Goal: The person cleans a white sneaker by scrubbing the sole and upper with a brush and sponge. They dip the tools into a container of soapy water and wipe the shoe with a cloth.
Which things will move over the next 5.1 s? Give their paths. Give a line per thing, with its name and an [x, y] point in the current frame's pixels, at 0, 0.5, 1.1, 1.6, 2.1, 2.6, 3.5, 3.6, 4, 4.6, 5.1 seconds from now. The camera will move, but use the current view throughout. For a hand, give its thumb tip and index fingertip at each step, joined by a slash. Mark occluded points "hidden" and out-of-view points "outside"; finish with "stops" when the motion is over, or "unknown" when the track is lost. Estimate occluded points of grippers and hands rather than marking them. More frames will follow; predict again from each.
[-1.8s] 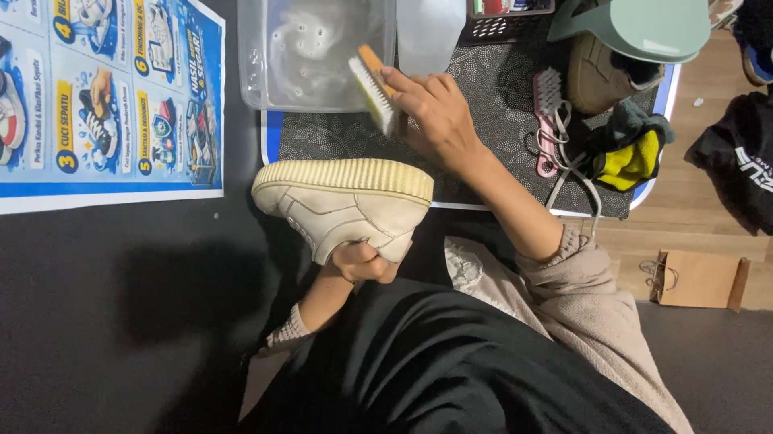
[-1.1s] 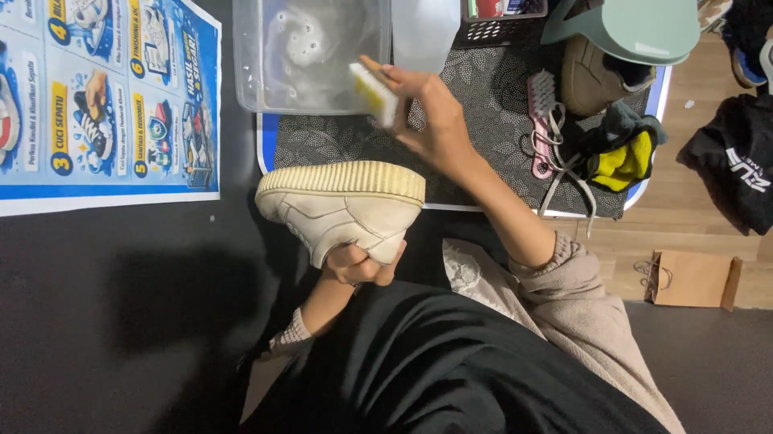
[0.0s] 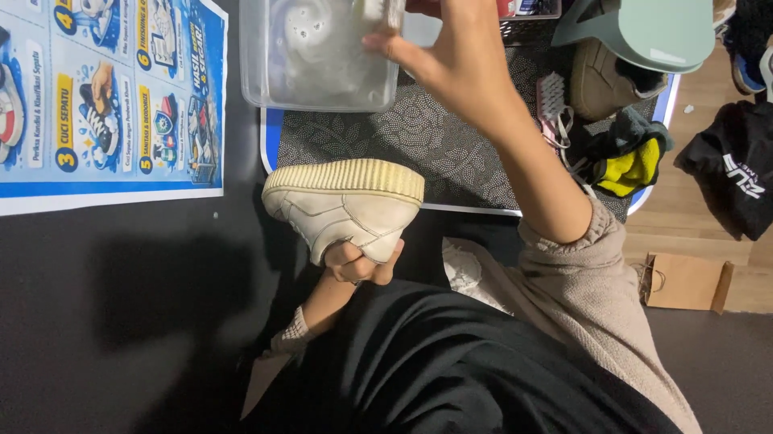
white sneaker: [345, 204] [346, 197] [366, 177] [374, 179] [361, 189] [352, 195] [359, 177] [359, 175] [368, 165] [383, 168] [386, 168]
wooden scrub brush: [401, 66] [404, 93] [489, 120] [495, 102] [370, 38] [387, 83] [465, 83] [427, 119] [433, 89] [440, 101] [438, 102]
left hand: [385, 238]/[397, 248] [385, 226]/[401, 233] [432, 192]/[432, 199] [432, 202]/[447, 208] [406, 230]/[419, 230] [397, 236]/[399, 240] [400, 211]/[408, 218] [404, 201]/[415, 210] [430, 183]/[437, 191] [451, 180]/[458, 184] [456, 184]/[461, 186]

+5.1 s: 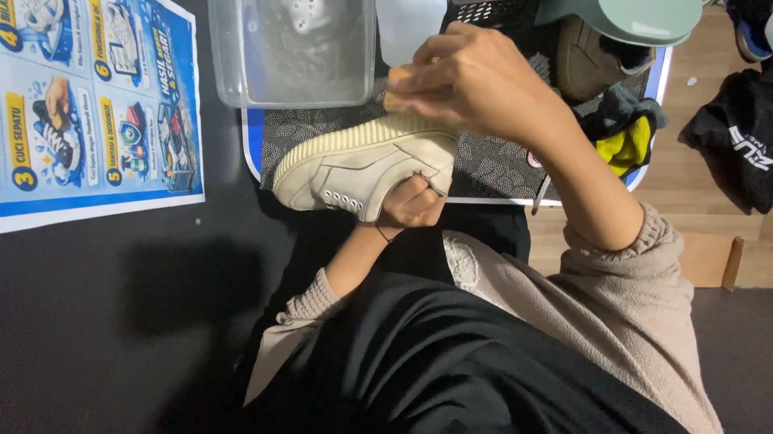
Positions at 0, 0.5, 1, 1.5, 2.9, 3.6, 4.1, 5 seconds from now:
white sneaker: [362, 164] [363, 162] [357, 166] [353, 162] [350, 159] [351, 157] [349, 158] [331, 145]
wooden scrub brush: [408, 93] [416, 88] [420, 88] [427, 92] [425, 82] [423, 83] [403, 89] [407, 97]
left hand: [435, 176]/[439, 178] [434, 180]/[438, 181] [423, 193]/[430, 193] [412, 184]/[423, 192] [391, 188]/[410, 192] [399, 179]/[414, 188] [405, 176]/[414, 187] [370, 179]/[344, 189]
right hand: [397, 116]/[395, 99] [407, 113]/[414, 100] [419, 108]/[411, 83] [427, 114]/[423, 88] [422, 104]/[422, 78] [415, 100]/[410, 73] [401, 108]/[395, 84] [413, 117]/[412, 85]

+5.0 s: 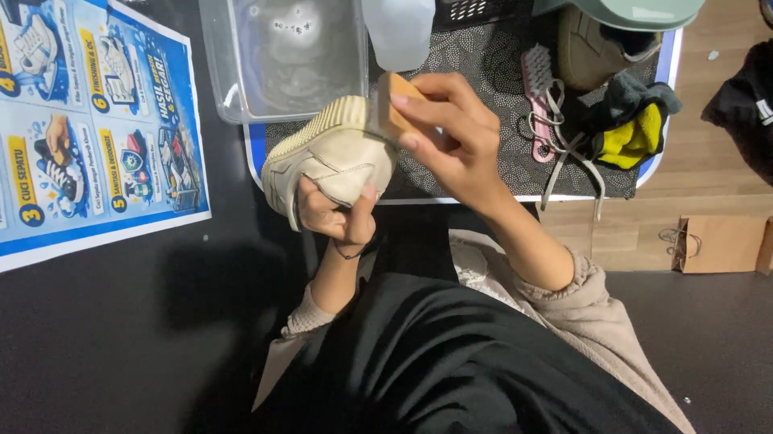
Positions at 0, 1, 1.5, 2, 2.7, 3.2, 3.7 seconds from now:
white sneaker: [329, 157] [322, 152] [323, 156] [327, 166] [349, 164] [333, 157] [326, 172]
wooden scrub brush: [397, 107] [394, 110] [402, 137] [393, 107] [402, 97] [413, 101] [465, 98]
left hand: [370, 188]/[345, 200] [353, 175]/[333, 190] [356, 176]/[336, 195] [363, 195]/[341, 213] [394, 192]/[373, 205] [370, 184]/[354, 195] [359, 210]/[320, 215]
right hand: [405, 127]/[401, 95] [406, 127]/[408, 97] [415, 146]/[419, 117] [409, 128]/[404, 98] [402, 96]/[386, 72] [413, 113]/[409, 87] [477, 80]/[469, 64]

